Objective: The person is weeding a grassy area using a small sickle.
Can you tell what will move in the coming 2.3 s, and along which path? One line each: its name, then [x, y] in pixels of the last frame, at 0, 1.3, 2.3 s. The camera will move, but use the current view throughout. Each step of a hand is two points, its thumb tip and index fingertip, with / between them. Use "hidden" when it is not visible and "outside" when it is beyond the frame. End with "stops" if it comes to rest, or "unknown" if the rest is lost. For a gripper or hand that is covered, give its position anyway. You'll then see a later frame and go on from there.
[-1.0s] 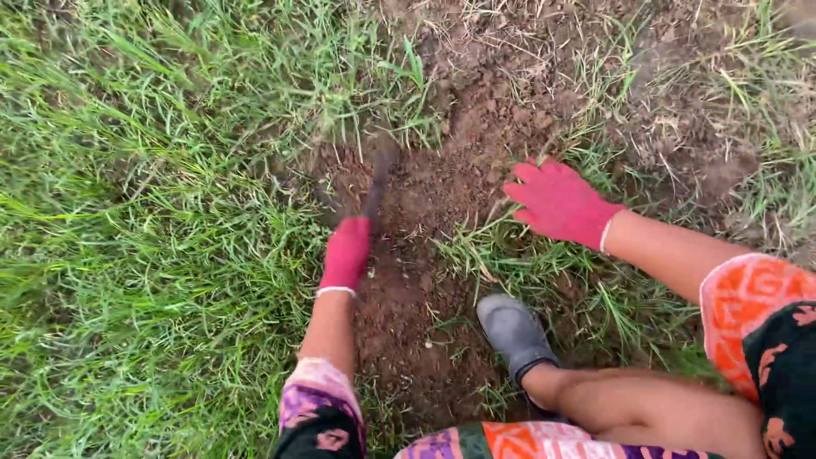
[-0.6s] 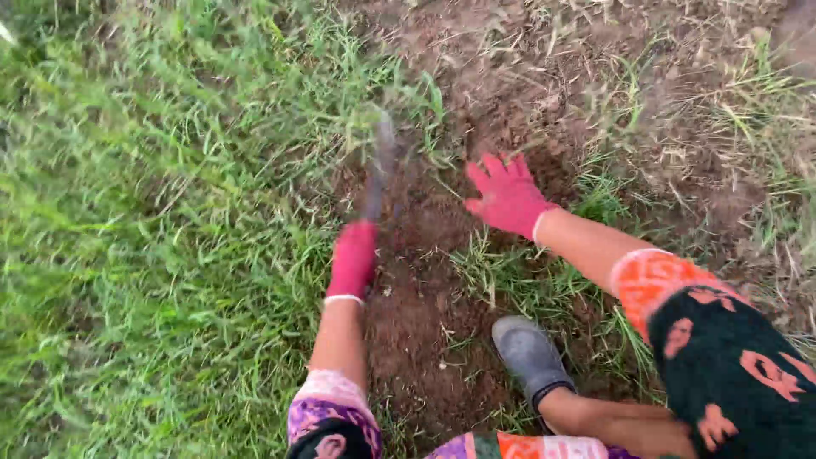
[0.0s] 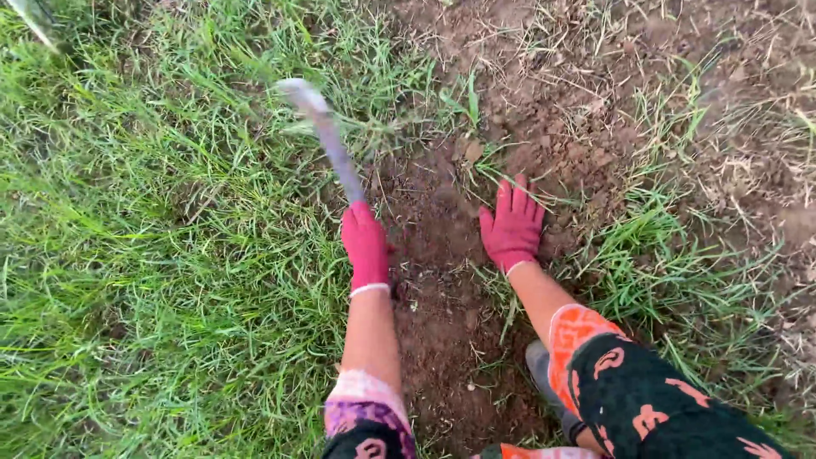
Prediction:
small metal sickle: [334, 148] [445, 209] [456, 249]
left hand: [387, 219]/[382, 222] [423, 246]/[412, 261] [435, 263]/[438, 289]
right hand: [480, 212]/[504, 182] [467, 223]/[491, 191] [477, 234]/[499, 201]

